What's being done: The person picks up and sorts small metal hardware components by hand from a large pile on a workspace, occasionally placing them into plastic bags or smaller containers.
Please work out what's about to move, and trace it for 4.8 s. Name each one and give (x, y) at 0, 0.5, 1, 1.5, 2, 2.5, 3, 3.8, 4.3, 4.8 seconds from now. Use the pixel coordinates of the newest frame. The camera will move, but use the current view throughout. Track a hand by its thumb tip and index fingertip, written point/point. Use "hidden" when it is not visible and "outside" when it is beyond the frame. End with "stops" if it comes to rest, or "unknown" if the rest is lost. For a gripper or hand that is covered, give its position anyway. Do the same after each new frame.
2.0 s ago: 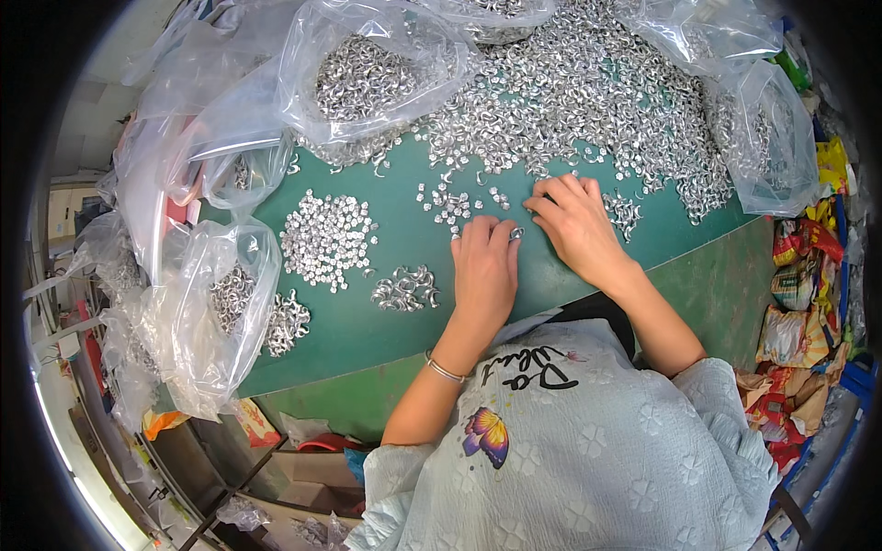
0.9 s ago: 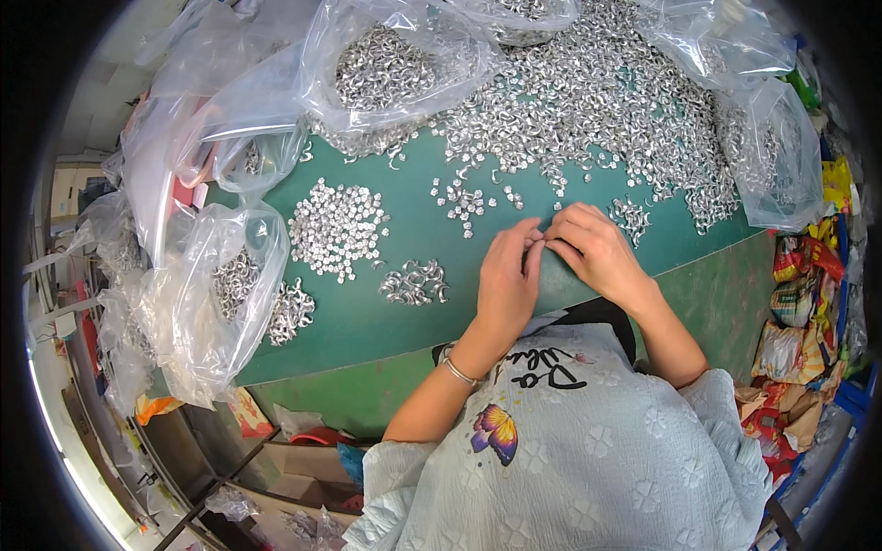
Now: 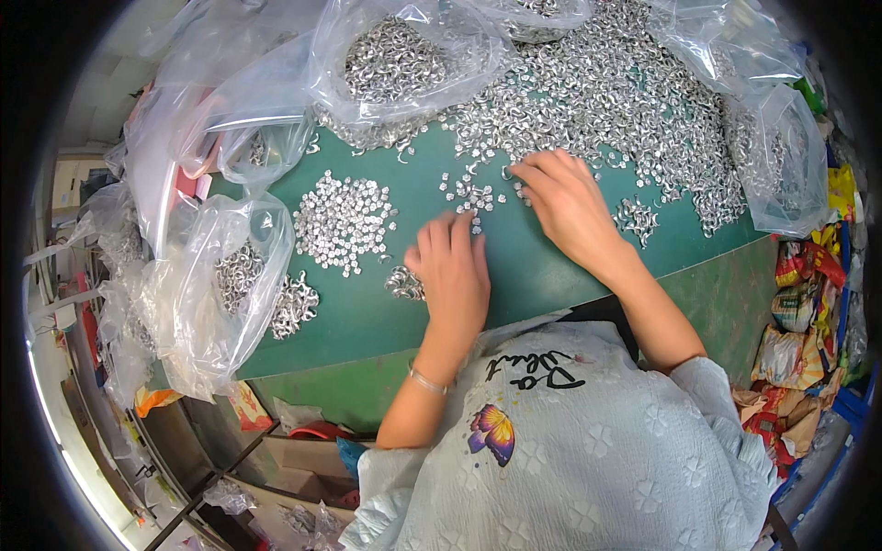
small heap of curved silver clips: (409, 282) (409, 282) (409, 282) (409, 282) (411, 279) (412, 276) (410, 278) (411, 282) (429, 276) hidden
curved silver metal clip: (504, 172) (516, 214) (517, 234) stops
left hand: (472, 238)/(471, 215) (473, 205)/(473, 190) (481, 201)/(480, 188) (479, 186)/(477, 175) (452, 194)/(450, 186) (458, 277)/(449, 260) (456, 271)/(446, 253) (433, 275)/(405, 254) (469, 280)/(448, 253) (455, 265)/(443, 243)
right hand: (526, 195)/(520, 180) (521, 222)/(519, 205) (514, 188)/(501, 168) (534, 204)/(529, 183) (524, 207)/(517, 183) (516, 219)/(502, 195) (476, 197)/(467, 188) (470, 239)/(464, 229) (525, 257)/(506, 232) (547, 224)/(538, 195)

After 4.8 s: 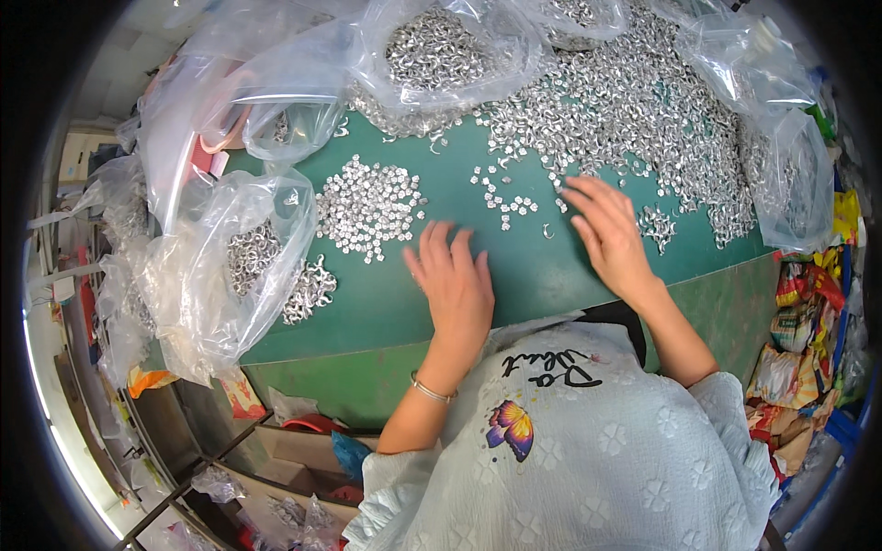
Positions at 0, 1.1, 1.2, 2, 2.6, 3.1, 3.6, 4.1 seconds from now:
bunch of small round silver discs: (503, 197) (524, 202) (524, 203) (516, 197) (501, 198) (476, 189) (441, 185) (427, 188)
left hand: (479, 258)/(469, 235) (509, 236)/(514, 191) (514, 233)/(522, 192) (522, 224)/(528, 199) (524, 227)/(530, 208) (503, 219)/(509, 194) (473, 211)/(475, 194) (518, 214)/(524, 184)
right hand: (571, 225)/(566, 196) (551, 196)/(544, 180) (540, 207)/(531, 191) (543, 186)/(541, 177) (552, 207)/(553, 192) (535, 191)/(539, 179) (541, 197)/(538, 182) (564, 213)/(562, 198)

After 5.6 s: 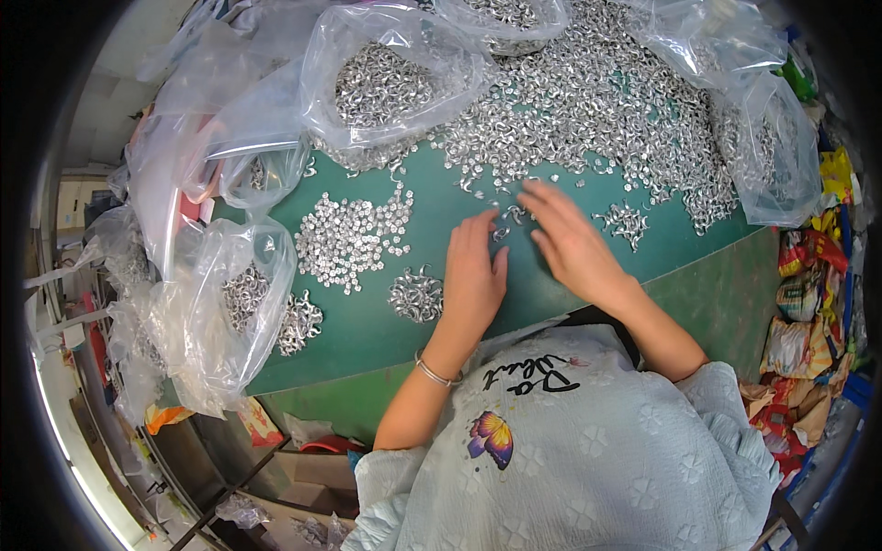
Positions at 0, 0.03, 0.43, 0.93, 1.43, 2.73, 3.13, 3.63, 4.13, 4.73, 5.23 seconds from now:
left hand: (506, 246)/(500, 222) (505, 247)/(497, 221) (504, 253)/(496, 225) (516, 258)/(509, 229) (514, 247)/(512, 236) (505, 228)/(509, 211) (507, 237)/(505, 222) (508, 263)/(504, 240) (507, 264)/(502, 239) stops
right hand: (537, 233)/(523, 199) (542, 224)/(530, 189) (551, 219)/(542, 200) (543, 237)/(534, 220) (537, 241)/(529, 224) (555, 187)/(553, 184) (566, 212)/(564, 200) (595, 231)/(593, 224) (605, 221)/(606, 210) (603, 215)/(603, 207) (557, 171)/(558, 162)

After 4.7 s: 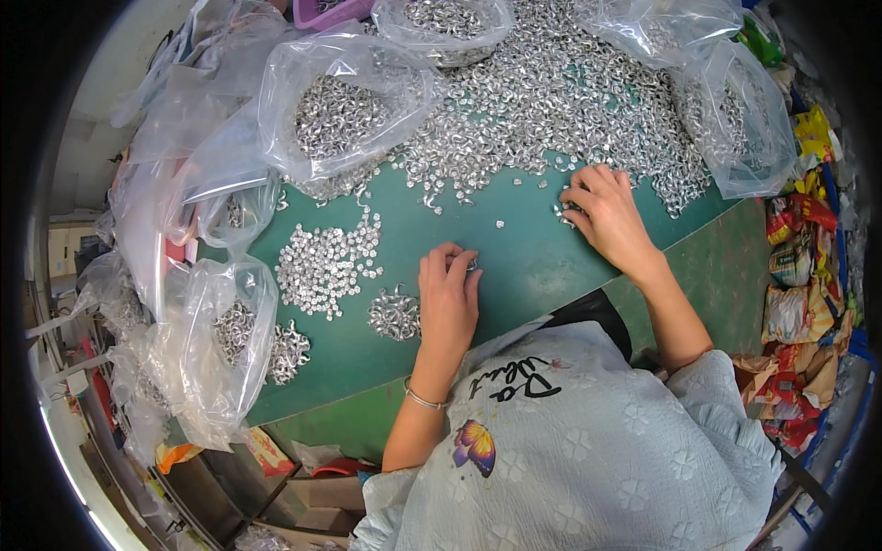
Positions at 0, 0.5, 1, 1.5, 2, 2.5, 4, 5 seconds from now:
left hand: (476, 274)/(472, 254) (474, 271)/(471, 255) (475, 272)/(474, 256) (473, 273)/(468, 253) (470, 286)/(448, 250) (479, 281)/(456, 246) (420, 217)/(418, 206) (328, 259)/(329, 250)
right hand: (572, 212)/(570, 204) (519, 175)/(519, 166) (479, 216)/(480, 208) (484, 238)/(488, 233) (494, 245)/(487, 237) (490, 256)/(477, 243) (464, 201)/(450, 167) (492, 199)/(479, 181)

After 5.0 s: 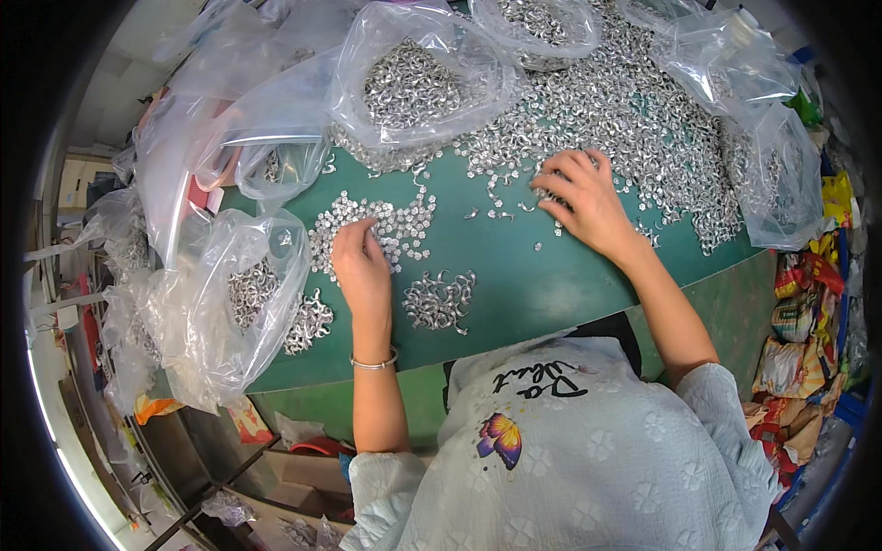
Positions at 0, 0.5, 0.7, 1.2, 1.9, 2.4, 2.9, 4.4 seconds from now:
left hand: (368, 233)/(371, 223) (426, 230)/(427, 212) (471, 221)/(470, 203) (496, 224)/(502, 193) (505, 225)/(505, 203) (525, 267)/(532, 242) (512, 250)/(514, 230) (530, 264)/(526, 242)
right hand: (545, 204)/(537, 185) (576, 168)/(576, 148) (544, 179)/(543, 165) (553, 221)/(553, 180) (534, 216)/(531, 205) (550, 228)/(546, 215) (550, 185)/(552, 180) (559, 220)/(555, 209)

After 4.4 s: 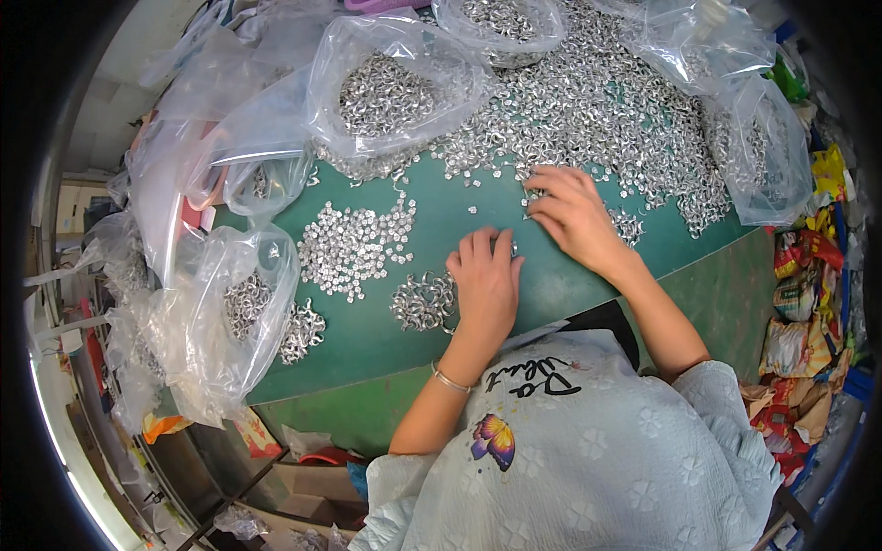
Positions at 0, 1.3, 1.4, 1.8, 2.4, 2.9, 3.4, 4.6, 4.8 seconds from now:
left hand: (515, 260)/(508, 239) (481, 225)/(476, 195) (490, 230)/(484, 199) (489, 228)/(488, 209) (479, 226)/(477, 197) (497, 264)/(488, 234) (504, 266)/(489, 234) (464, 284)/(459, 271) (464, 288)/(461, 277)
right hand: (541, 215)/(536, 204) (549, 210)/(542, 182) (541, 208)/(535, 177) (547, 211)/(538, 190) (513, 193)/(514, 184) (509, 217)/(510, 207) (515, 229)/(515, 223) (498, 211)/(490, 197) (525, 194)/(523, 186)

